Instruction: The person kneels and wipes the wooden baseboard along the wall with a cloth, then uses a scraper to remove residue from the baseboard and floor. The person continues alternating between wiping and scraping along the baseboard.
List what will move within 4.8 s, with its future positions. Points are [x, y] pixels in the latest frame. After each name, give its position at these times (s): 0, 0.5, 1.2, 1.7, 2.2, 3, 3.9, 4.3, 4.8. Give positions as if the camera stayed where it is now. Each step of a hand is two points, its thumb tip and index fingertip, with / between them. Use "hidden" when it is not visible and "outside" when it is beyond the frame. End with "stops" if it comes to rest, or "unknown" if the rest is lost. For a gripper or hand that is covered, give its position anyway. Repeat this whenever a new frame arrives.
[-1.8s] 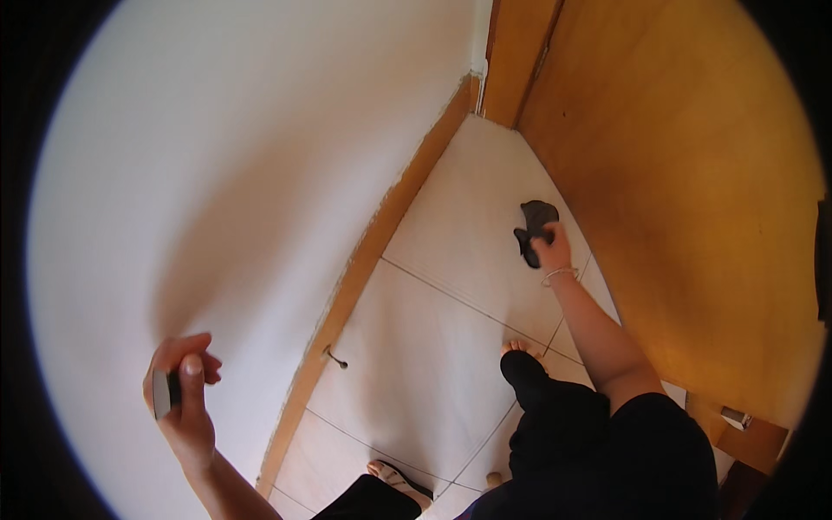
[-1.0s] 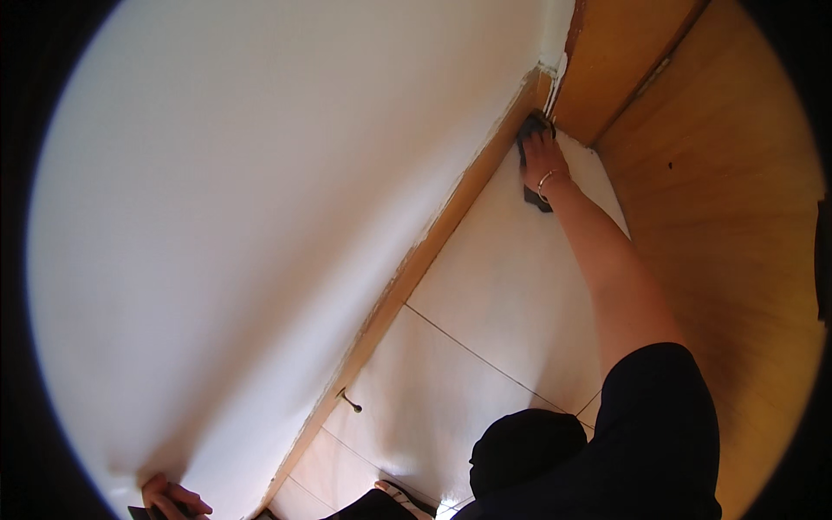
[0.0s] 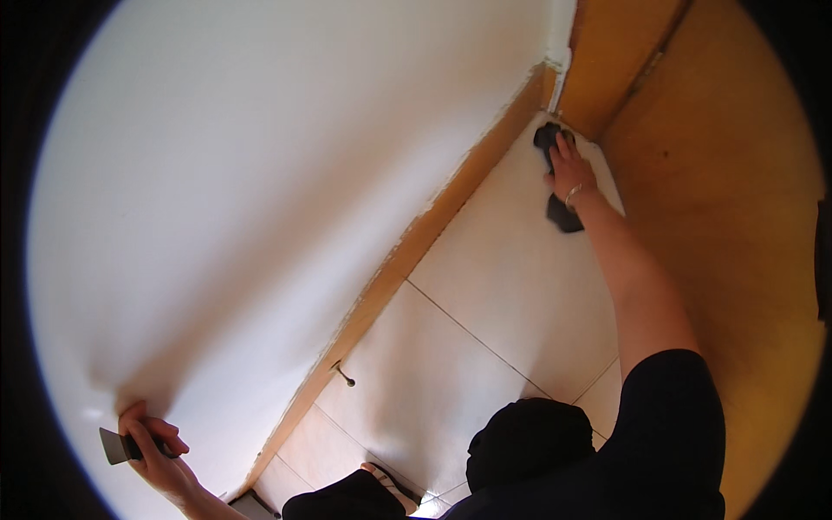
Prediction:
dark gray and yellow cloth: [558, 178] [518, 201] [545, 173] [513, 199] [544, 167] [537, 182] [573, 182] [559, 168] [576, 195]
right hand: [550, 174]/[553, 148] [474, 231]/[475, 206] [533, 152]/[534, 134] [481, 234]/[475, 219] [525, 156]/[527, 142] [518, 191]/[508, 177] [565, 160]/[565, 152] [554, 149]/[556, 131] [575, 180]/[580, 158]

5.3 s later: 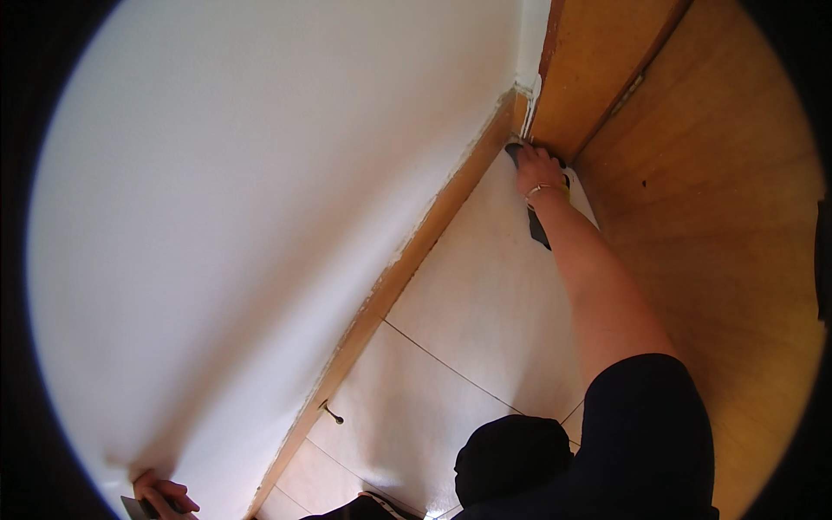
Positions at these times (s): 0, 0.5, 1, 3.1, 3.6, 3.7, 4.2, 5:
dark gray and yellow cloth: [536, 195] [557, 232] [531, 193] [486, 237] [493, 220] [497, 222] [443, 273] [405, 328]
metal scraper with black handle: [150, 508] [150, 506] [142, 505] [186, 515] [186, 507] [187, 507] [191, 500] outside
left hand: [135, 482]/[147, 468] [136, 477]/[148, 466] [137, 483]/[148, 472] [177, 494]/[187, 489] [176, 489]/[188, 483] [176, 489]/[189, 483] [183, 481]/[189, 472] outside/[202, 506]
right hand: [525, 169]/[524, 154] [560, 217]/[560, 195] [513, 160]/[510, 148] [435, 272]/[441, 256] [464, 236]/[461, 213] [461, 241]/[460, 216] [425, 306]/[411, 292] [384, 365]/[380, 358]

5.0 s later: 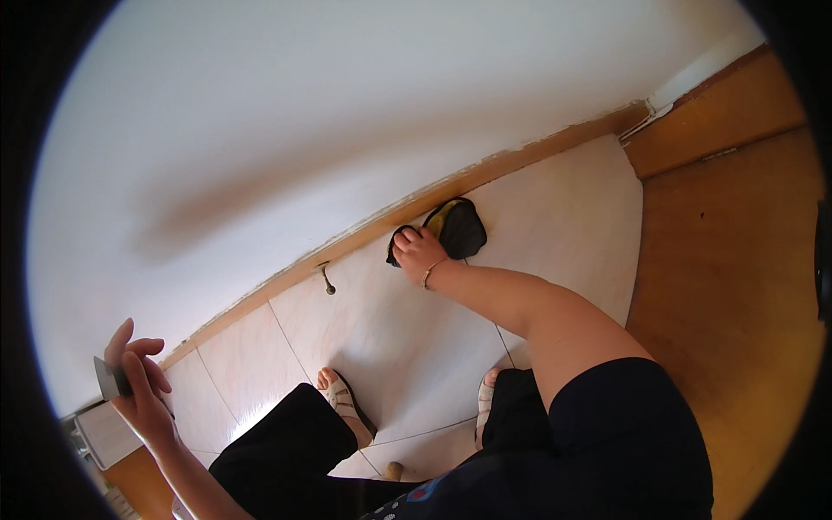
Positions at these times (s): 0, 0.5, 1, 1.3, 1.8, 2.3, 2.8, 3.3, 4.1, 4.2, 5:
dark gray and yellow cloth: [442, 231] [564, 185] [440, 277] [440, 291] stops
metal scraper with black handle: [120, 381] [149, 384] [299, 324] [419, 288] [565, 235] [545, 181] [544, 192] [541, 186] [539, 184] [539, 187] [504, 191]
left hand: [126, 351]/[129, 324] [162, 355]/[164, 325] [321, 304]/[344, 292] [435, 271]/[442, 264] [352, 375]/[352, 340] [302, 385]/[299, 352] [287, 380]/[284, 348] [294, 373]/[296, 343] [296, 374]/[299, 344] [295, 372]/[296, 341] [304, 375]/[306, 345]
right hand: [405, 256]/[402, 248] [540, 184]/[550, 162] [412, 302]/[406, 288] [445, 298]/[424, 288] [562, 243]/[565, 220] [552, 190]/[542, 176] [551, 198]/[543, 185] [547, 188]/[542, 175] [546, 191]/[540, 181] [547, 191]/[540, 181] [511, 194]/[505, 187]

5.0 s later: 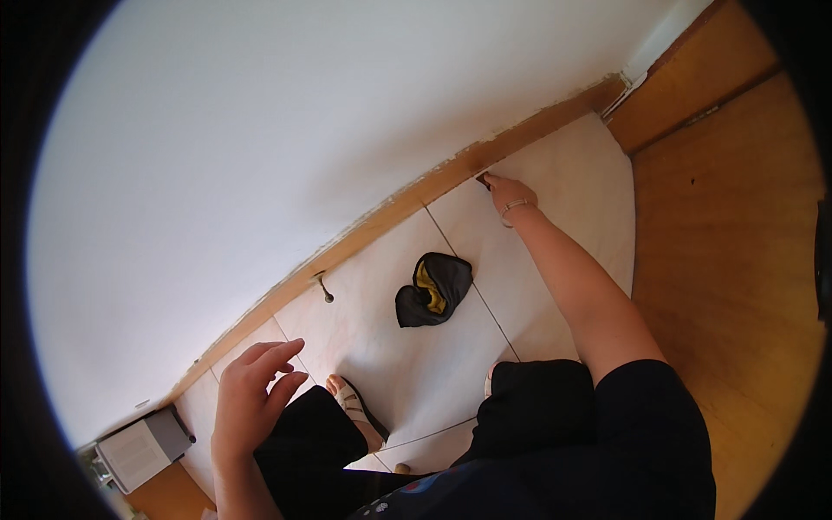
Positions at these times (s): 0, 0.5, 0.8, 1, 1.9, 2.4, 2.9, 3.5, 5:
metal scraper with black handle: [489, 185] [505, 194] [497, 191] [484, 201] [474, 193] [470, 210] [466, 242] [453, 228] [298, 350]
left hand: [296, 378]/[296, 349] [300, 384]/[295, 353] [305, 385]/[304, 355] [312, 386]/[311, 355] [311, 383]/[309, 353] [313, 385]/[311, 353] [313, 382]/[310, 349] [300, 386]/[298, 355] [270, 336]/[295, 320]
right hand: [495, 186]/[489, 181] [512, 194]/[503, 185] [503, 194]/[495, 188] [488, 203]/[483, 196] [480, 195]/[476, 190] [476, 213]/[470, 208] [468, 246]/[464, 240] [455, 235]/[459, 230] [436, 309]/[427, 291]

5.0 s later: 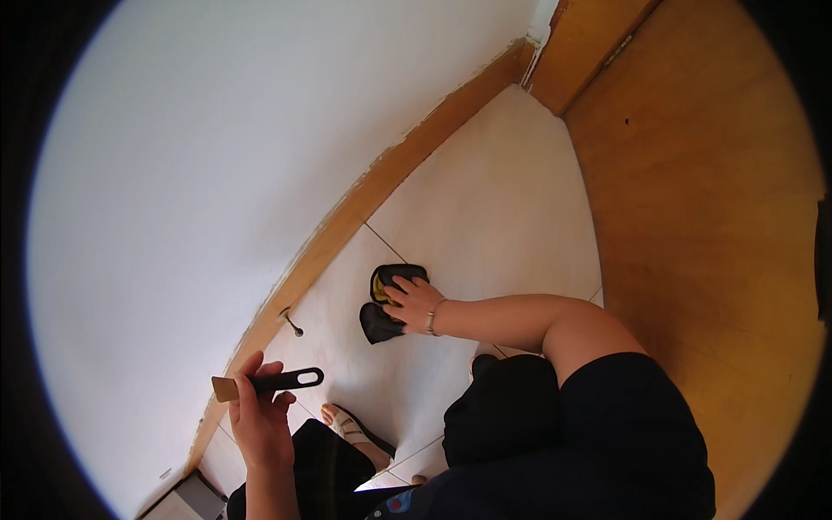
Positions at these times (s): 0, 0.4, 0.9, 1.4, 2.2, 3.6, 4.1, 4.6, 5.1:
dark gray and yellow cloth: [391, 302] [483, 229] [447, 264] [544, 159] [502, 147] [418, 211] [505, 231] [468, 236] [549, 175]
metal scraper with black handle: [264, 383] [203, 375] [204, 355] [122, 366] [120, 379] [126, 371] stops
left hand: [236, 375]/[256, 356] [174, 371]/[190, 341] [169, 350]/[190, 320] [88, 357]/[102, 336] [90, 364]/[105, 346] [95, 358]/[113, 339] stops
right hand: [401, 318]/[387, 303] [503, 235]/[490, 218] [449, 278]/[444, 245] [539, 156]/[546, 137] [494, 148]/[495, 132] [407, 219]/[403, 198] [491, 247]/[491, 214] [463, 244]/[460, 225] [540, 173]/[552, 152]

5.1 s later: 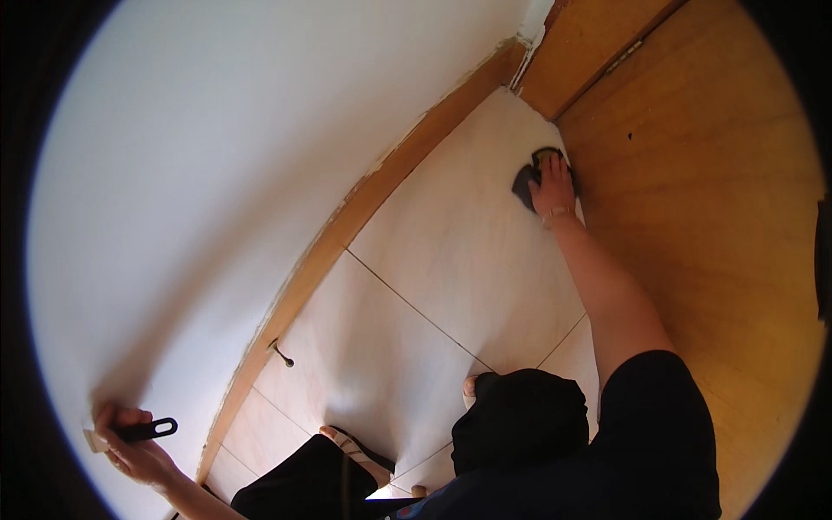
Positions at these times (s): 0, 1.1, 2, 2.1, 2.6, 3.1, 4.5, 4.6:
dark gray and yellow cloth: [541, 181] [546, 251] [474, 220] [421, 247] [429, 225] [382, 251] [379, 338] [377, 335]
metal scraper with black handle: [131, 433] [131, 426] [133, 441] [135, 461] outside outside outside outside
left hand: [99, 424]/[107, 403] [101, 417]/[109, 396] [101, 437]/[109, 407] [106, 458]/[111, 428] outside/[143, 498] outside/[150, 501] outside outside
right hand: [531, 182]/[544, 158] [537, 253]/[555, 233] [462, 239]/[470, 204] [419, 271]/[415, 235] [425, 243]/[411, 214] [368, 254]/[371, 232] [380, 333]/[382, 313] [379, 329]/[381, 309]

